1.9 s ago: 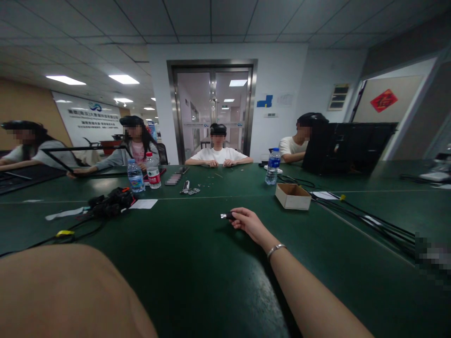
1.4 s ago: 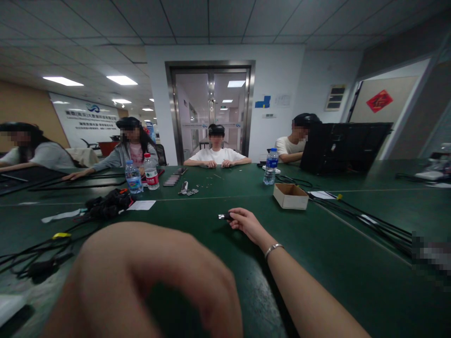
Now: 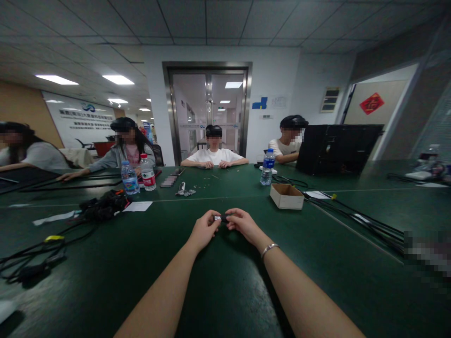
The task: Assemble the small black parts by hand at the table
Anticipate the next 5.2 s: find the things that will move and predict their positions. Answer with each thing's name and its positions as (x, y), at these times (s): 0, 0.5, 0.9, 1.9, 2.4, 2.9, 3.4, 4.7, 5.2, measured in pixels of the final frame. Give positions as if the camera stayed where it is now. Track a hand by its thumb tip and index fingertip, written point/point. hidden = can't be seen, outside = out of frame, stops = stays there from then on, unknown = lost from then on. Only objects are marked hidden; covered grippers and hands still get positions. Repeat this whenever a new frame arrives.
left hand: (222, 220)/(221, 217) (219, 214)/(218, 224) (221, 217)/(219, 221) (219, 214)/(218, 224) (219, 214)/(219, 224) (221, 218)/(220, 218) (218, 213)/(219, 227) (220, 221)/(220, 217) (220, 220)/(219, 213)

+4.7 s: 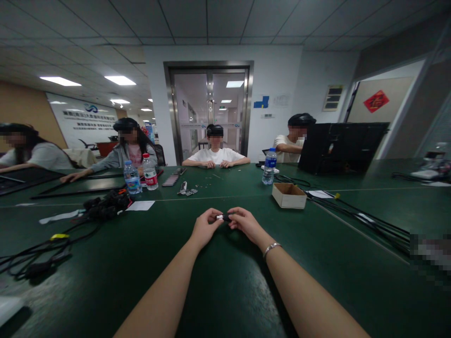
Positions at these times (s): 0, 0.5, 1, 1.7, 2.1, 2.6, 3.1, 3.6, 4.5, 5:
left hand: (222, 220)/(222, 216) (223, 219)/(221, 212) (222, 218)/(221, 215) (220, 215)/(220, 216) (220, 213)/(219, 215) (223, 219)/(220, 213) (221, 214)/(220, 216) (220, 216)/(218, 210) (220, 219)/(220, 214) (218, 211)/(217, 214)

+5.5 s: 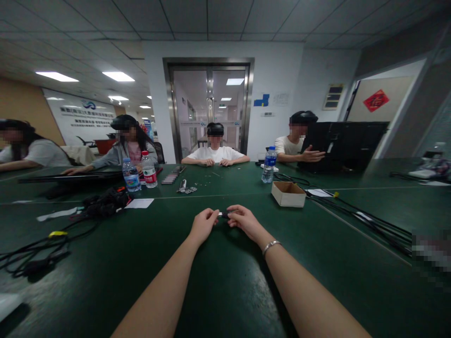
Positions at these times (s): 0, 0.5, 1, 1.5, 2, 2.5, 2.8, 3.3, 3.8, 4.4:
small black part with metal tip: (224, 214) (223, 214) (219, 223) (247, 227) (367, 238) (368, 237) (362, 230) (358, 229) (349, 223) (333, 213)
left hand: (219, 211)/(218, 218) (219, 213)/(220, 214) (217, 212)/(216, 226) (196, 225)/(193, 218) (83, 247)/(79, 253) (100, 239)/(101, 238) (155, 230)/(154, 226) (174, 226)/(174, 222) (179, 226)/(181, 221) (224, 221)/(226, 215)
right hand: (227, 215)/(228, 210) (227, 215)/(229, 210) (221, 225)/(217, 221) (246, 224)/(245, 221) (348, 232)/(352, 233) (357, 231)/(363, 238) (361, 233)/(367, 241) (362, 232)/(359, 229) (331, 214)/(334, 204) (230, 223)/(225, 220)

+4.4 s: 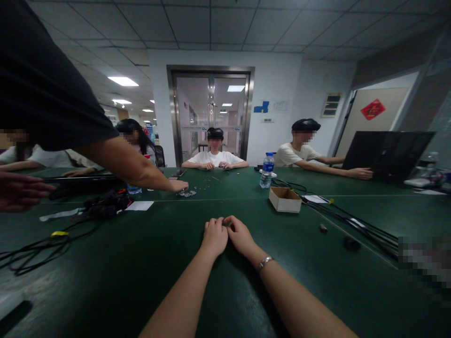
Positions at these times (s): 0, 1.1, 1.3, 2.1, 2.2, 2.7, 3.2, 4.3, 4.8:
rounded black plastic part: (352, 243) (228, 224) (227, 223) (228, 219) (228, 219) (228, 221) (226, 220) stops
left hand: (222, 225)/(224, 219) (215, 217)/(211, 214) (216, 217)/(212, 214) (213, 215)/(211, 212) (214, 216)/(212, 212) (216, 216)/(212, 213) (216, 217)/(212, 212) (217, 215)/(213, 220) (215, 212)/(211, 224)
right hand: (227, 227)/(223, 224) (225, 230)/(229, 223) (225, 230)/(227, 222) (227, 226)/(225, 218) (227, 226)/(225, 217) (227, 228)/(226, 219) (224, 225)/(223, 217) stops

